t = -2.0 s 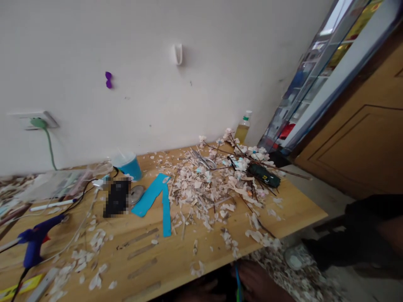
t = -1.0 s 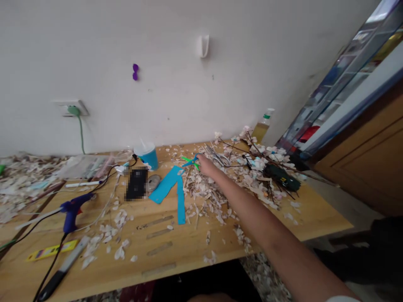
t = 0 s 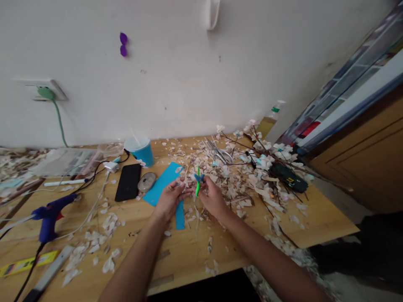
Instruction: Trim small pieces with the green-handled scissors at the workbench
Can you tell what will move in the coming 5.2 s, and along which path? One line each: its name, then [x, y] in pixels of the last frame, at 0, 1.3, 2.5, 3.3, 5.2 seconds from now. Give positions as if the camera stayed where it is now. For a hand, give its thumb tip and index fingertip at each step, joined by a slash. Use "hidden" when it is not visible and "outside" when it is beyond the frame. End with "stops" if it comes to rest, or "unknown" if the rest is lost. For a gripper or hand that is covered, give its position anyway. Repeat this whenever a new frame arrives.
green and blue scissors: [198, 181] [198, 199] [226, 202] [199, 202] [206, 201]
left hand: [186, 183]/[185, 181] [190, 197]/[186, 187] [186, 188]/[186, 186] [194, 194]/[191, 191] [191, 190]/[189, 190]
right hand: [197, 189]/[198, 181] [203, 210]/[208, 207] [211, 213]/[213, 202] [198, 213]/[201, 212] [207, 212]/[209, 204]

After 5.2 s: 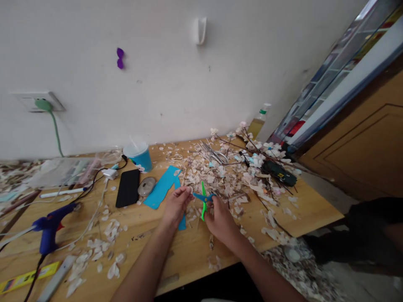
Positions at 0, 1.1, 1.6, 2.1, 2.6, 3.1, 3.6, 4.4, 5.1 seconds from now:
green and blue scissors: [205, 200] [241, 282] [204, 271] [193, 272] [196, 184] [204, 183] [205, 183] [193, 187] [193, 187]
small pale petal piece: [177, 173] hidden hidden [174, 171] [176, 175] [188, 181] [197, 185] [187, 181] [185, 181]
left hand: [191, 189]/[189, 190] [192, 176]/[194, 170] [177, 173]/[176, 173] [178, 173]/[175, 173] [174, 174]/[170, 172] [190, 183]/[187, 180] [196, 185]/[195, 185] [189, 182]/[186, 181] [188, 180]/[186, 181]
right hand: [207, 210]/[208, 202] [224, 284]/[219, 287] [212, 292]/[204, 283] [191, 287]/[198, 283] [200, 196]/[199, 187] [199, 185]/[199, 178] [201, 186]/[202, 178] [197, 195]/[197, 191] [197, 196]/[197, 189]

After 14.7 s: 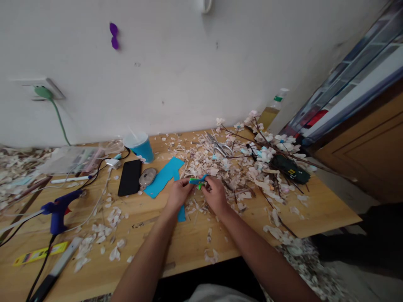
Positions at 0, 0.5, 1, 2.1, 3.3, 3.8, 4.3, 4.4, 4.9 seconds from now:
green and blue scissors: [198, 182] [254, 155] [194, 168] [190, 170] [191, 172] [188, 178] [199, 184] [200, 186] [203, 181]
small pale petal piece: hidden hidden hidden hidden [186, 177] [176, 179] [191, 187] stops
left hand: [195, 183]/[196, 186] outside unknown
right hand: [204, 185]/[199, 180] [234, 164]/[235, 158] [204, 174]/[201, 169] [198, 173]/[195, 170] [188, 180]/[188, 180] [190, 187]/[191, 183] [197, 186]/[195, 182] stops

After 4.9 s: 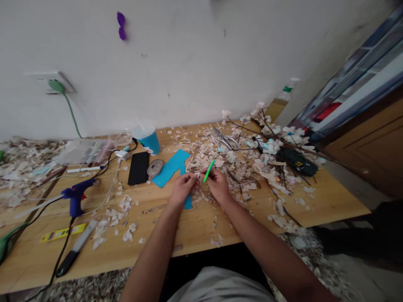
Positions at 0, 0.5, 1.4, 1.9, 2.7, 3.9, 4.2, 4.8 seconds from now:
green and blue scissors: [208, 171] [205, 174] [200, 175] [193, 178] stops
small pale petal piece: [198, 175] [196, 176] [189, 172] [185, 172] stops
left hand: [198, 176]/[198, 180] [197, 175]/[195, 177] [189, 172]/[188, 173] [188, 172]/[186, 172] [186, 170]/[186, 172] [189, 172]/[187, 173] [186, 170]/[186, 171] [189, 172]/[187, 172]
right hand: [201, 175]/[202, 172] [199, 177]/[199, 174] [198, 183]/[198, 177] [196, 188]/[196, 182] [201, 183]/[199, 182] [198, 186]/[199, 184] [201, 182]/[200, 182] [198, 186]/[199, 183]

